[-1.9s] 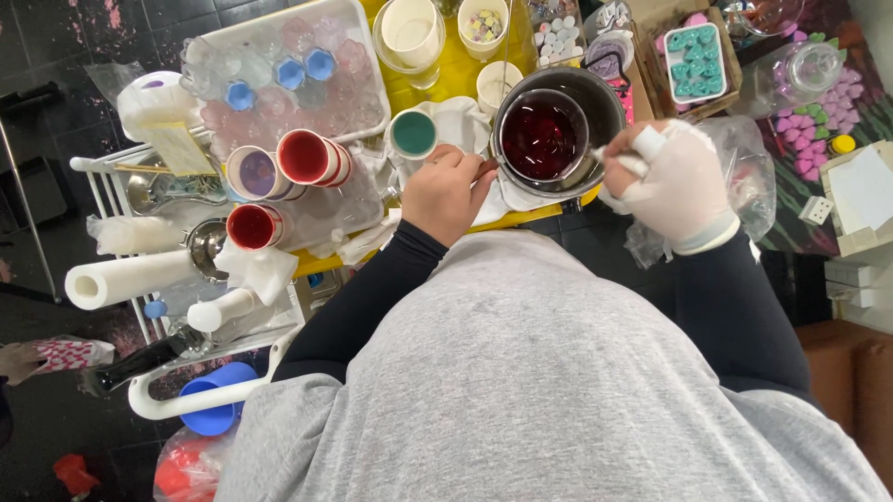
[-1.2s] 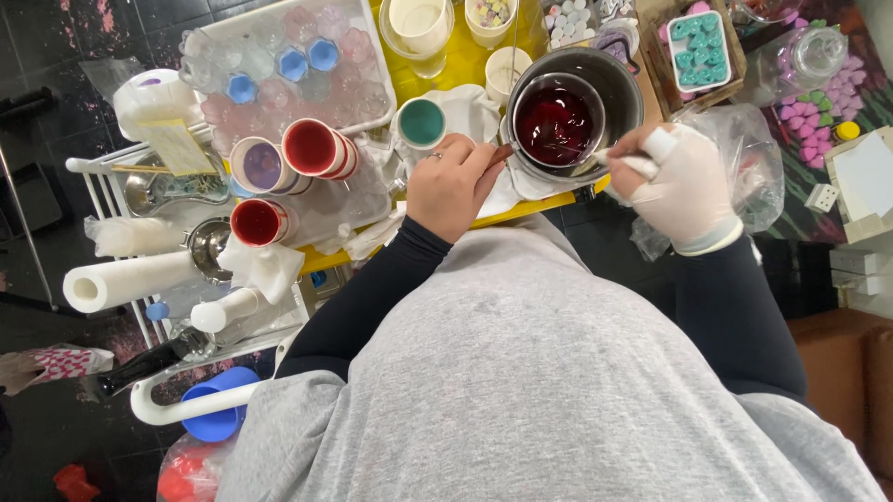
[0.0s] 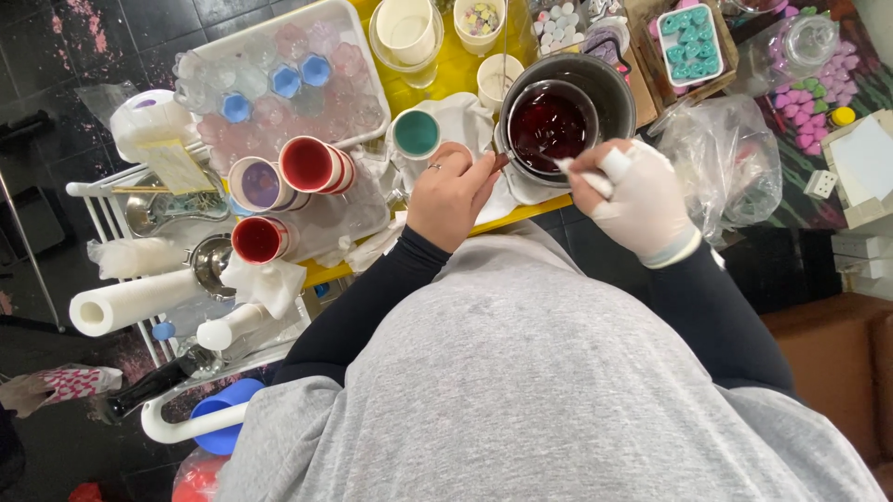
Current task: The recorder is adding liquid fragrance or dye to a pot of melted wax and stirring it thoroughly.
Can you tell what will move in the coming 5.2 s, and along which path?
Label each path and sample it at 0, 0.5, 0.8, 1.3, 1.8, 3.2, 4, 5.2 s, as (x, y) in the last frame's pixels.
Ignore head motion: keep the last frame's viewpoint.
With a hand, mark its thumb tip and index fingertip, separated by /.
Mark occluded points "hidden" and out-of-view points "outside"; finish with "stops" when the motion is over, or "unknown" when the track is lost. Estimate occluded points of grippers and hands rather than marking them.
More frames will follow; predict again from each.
metal spoon with white-wrapped handle: (567, 165) (575, 175) (598, 132) (578, 136) (570, 146) (586, 161) (605, 130) (586, 164)
right hand: (576, 178)/(582, 170) (585, 183)/(591, 174) (600, 150)/(607, 145) (582, 155)/(587, 143) (580, 164)/(581, 149) (595, 164)/(600, 158) (612, 142)/(617, 138) (596, 165)/(604, 160)

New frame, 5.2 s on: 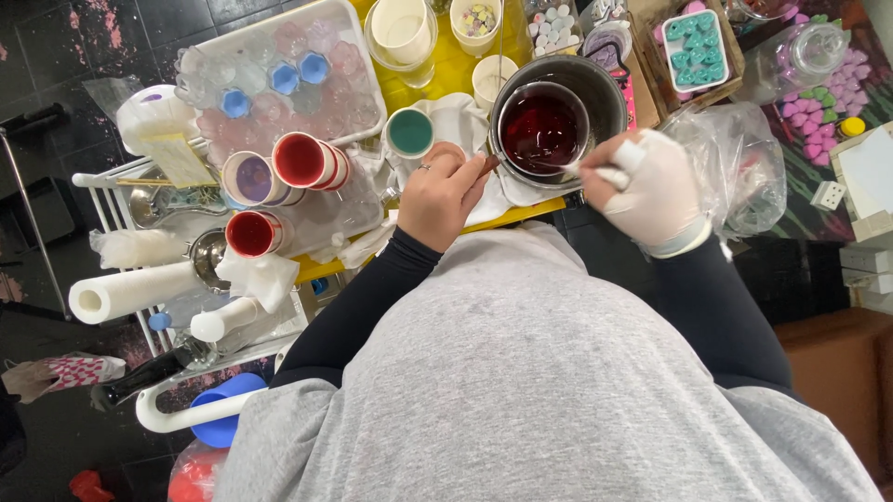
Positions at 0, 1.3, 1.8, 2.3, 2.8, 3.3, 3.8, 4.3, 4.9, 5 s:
metal spoon with white-wrapped handle: (573, 169) (589, 139) (590, 138) (588, 133) (583, 131) (579, 130) (571, 132) (574, 134) (591, 131) (591, 154)
right hand: (583, 170)/(591, 165) (594, 151)/(601, 143) (593, 154)/(600, 144) (591, 150)/(596, 140) (588, 149)/(591, 139) (587, 148)/(592, 139) (576, 149)/(585, 139) (582, 150)/(588, 141) (598, 140)/(606, 133) (597, 159)/(604, 151)

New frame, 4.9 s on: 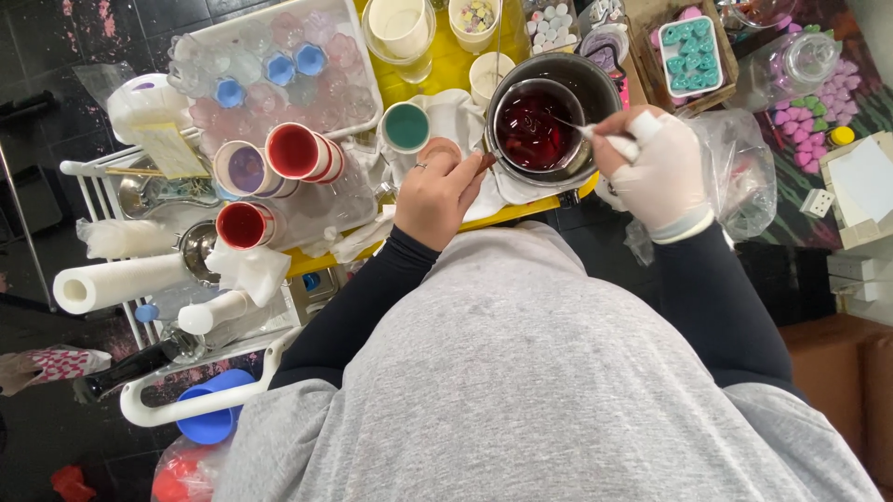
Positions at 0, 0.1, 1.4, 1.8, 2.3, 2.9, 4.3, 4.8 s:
metal spoon with white-wrapped handle: (589, 131) (589, 154) (599, 137) (602, 128) (575, 141) (608, 114) (612, 135) (644, 128)
right hand: (595, 139)/(603, 133) (595, 159)/(601, 151) (612, 134)/(610, 130) (616, 128)/(616, 120) (590, 141)/(590, 132) (629, 111)/(635, 107) (630, 161)/(633, 143) (670, 152)/(677, 141)

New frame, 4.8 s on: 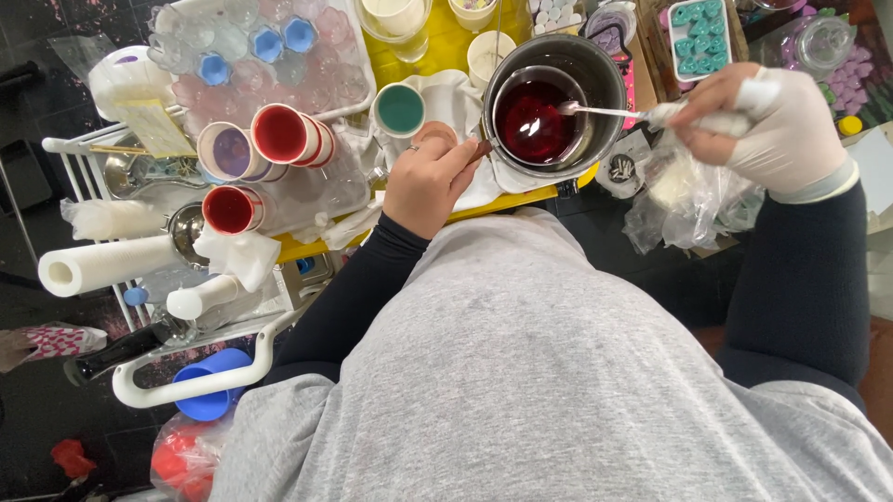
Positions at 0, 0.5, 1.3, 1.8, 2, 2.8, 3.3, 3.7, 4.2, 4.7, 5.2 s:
metal spoon with white-wrapped handle: (652, 116) (625, 133) (615, 109) (655, 98) (629, 92) (619, 124) (633, 102) (632, 120) (601, 118) (645, 104) (649, 118)
right hand: (678, 141)/(686, 130) (647, 157)/(652, 145) (644, 86)/(644, 81) (685, 73)/(688, 73) (660, 77)/(667, 79) (642, 145)/(638, 128) (661, 110)/(665, 106) (658, 133)/(660, 127) (628, 131)/(628, 123) (679, 106)/(682, 105) (681, 101)/(677, 113)

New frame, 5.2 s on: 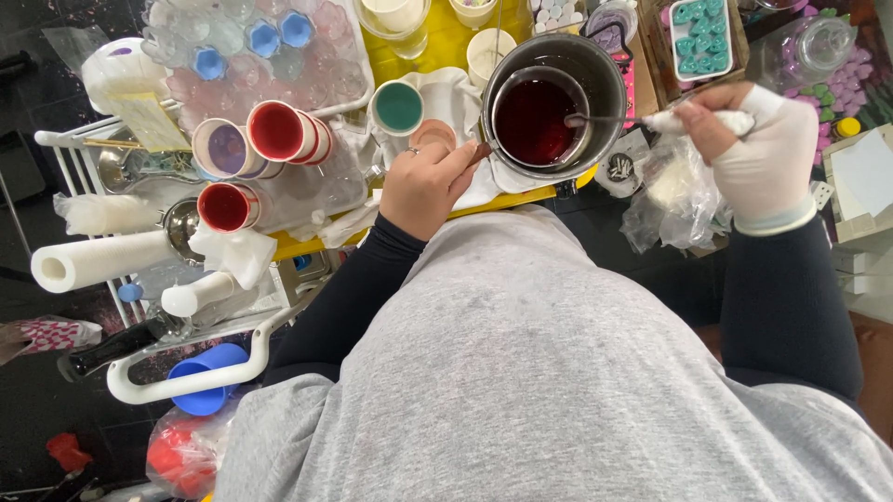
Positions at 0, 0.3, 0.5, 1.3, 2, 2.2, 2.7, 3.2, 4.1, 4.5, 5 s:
metal spoon with white-wrapped handle: (656, 121) (654, 114) (653, 136) (653, 117) (630, 151) (618, 118) (607, 107) (593, 112) (591, 95) (590, 110) (588, 128)
right hand: (689, 105)/(684, 118) (693, 97)/(685, 105) (693, 116)/(683, 129) (691, 103)/(684, 112) (667, 137)/(662, 143) (638, 119)/(637, 115) (624, 96)/(620, 90) (617, 99)/(613, 95) (610, 86)/(607, 83) (608, 105)/(608, 103) (608, 122)/(605, 117)

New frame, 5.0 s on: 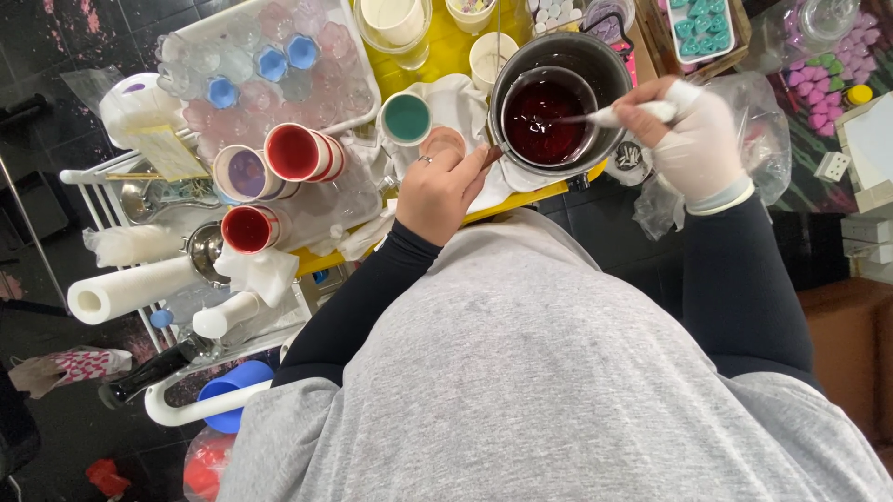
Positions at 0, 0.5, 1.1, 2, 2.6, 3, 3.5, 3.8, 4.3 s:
metal spoon with white-wrapped handle: (604, 117) (617, 110) (614, 92) (590, 107) (610, 87) (607, 81) (602, 109) (594, 107) (618, 94)
right hand: (625, 109)/(621, 105) (636, 100)/(632, 100) (629, 90)/(623, 84) (602, 107)/(602, 99) (620, 83)/(619, 82) (619, 80)/(616, 78) (618, 95)/(617, 92) (613, 94)/(612, 89) (630, 89)/(631, 80)

